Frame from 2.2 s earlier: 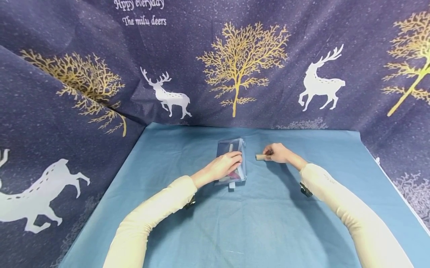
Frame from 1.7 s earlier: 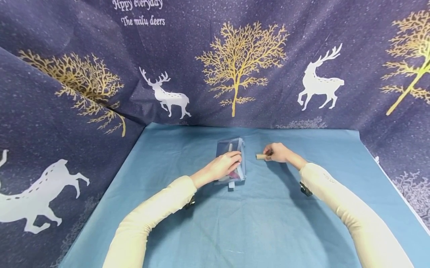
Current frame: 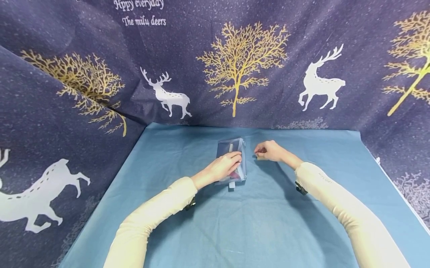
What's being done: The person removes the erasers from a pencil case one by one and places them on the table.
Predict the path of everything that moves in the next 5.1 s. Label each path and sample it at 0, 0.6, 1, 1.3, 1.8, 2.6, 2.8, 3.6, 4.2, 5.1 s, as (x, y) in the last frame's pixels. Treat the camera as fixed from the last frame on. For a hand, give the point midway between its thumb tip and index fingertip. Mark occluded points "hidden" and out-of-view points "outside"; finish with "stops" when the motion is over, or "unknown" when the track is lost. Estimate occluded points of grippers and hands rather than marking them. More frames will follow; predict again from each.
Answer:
right hand: (255, 155) (252, 159) (249, 160) (248, 160) (244, 161) (239, 165) stops

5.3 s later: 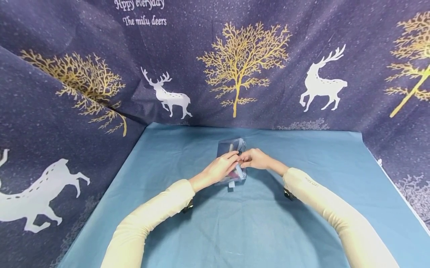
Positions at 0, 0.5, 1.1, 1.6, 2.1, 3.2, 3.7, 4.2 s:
brown and green eraser: hidden (241, 161) (244, 160) (248, 158) (252, 153) (261, 152) (265, 152) (268, 151)
right hand: (238, 165) (241, 164) (246, 161) (249, 159) (253, 155) (262, 154) (266, 154) (269, 151)

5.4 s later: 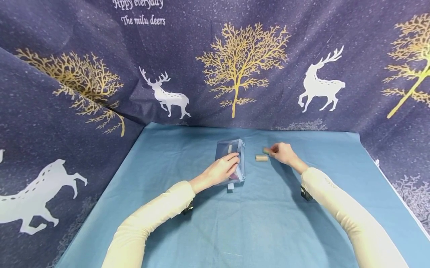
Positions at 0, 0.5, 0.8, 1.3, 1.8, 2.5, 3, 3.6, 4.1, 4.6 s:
right hand: (270, 152) (270, 150) (270, 149) (269, 149) (265, 148) (260, 149) (258, 150) (253, 155) (251, 157) (247, 159)

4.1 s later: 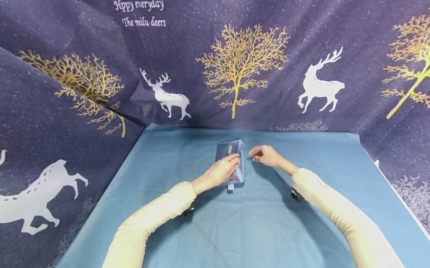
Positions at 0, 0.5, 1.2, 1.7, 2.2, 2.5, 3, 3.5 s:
right hand: (251, 157) (247, 159) (243, 163) (241, 165) (239, 166) (237, 166) (237, 168) (235, 170)

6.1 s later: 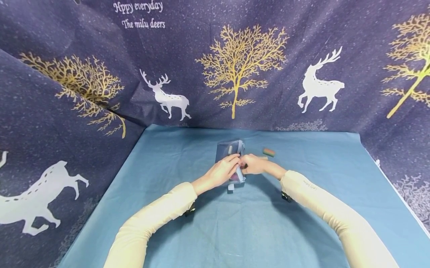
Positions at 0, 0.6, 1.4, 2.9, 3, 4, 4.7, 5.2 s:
white eraser: hidden hidden (244, 167) (252, 170) (252, 171) (259, 173) (258, 174) hidden

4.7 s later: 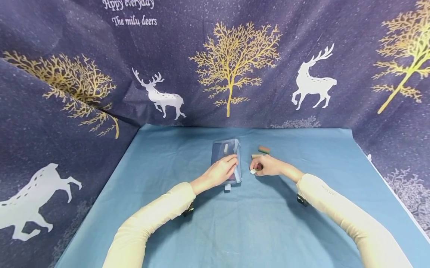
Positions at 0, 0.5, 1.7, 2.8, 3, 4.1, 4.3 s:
right hand: (253, 173) (248, 171) (237, 165) (233, 165) (234, 165) (228, 165) (226, 165)

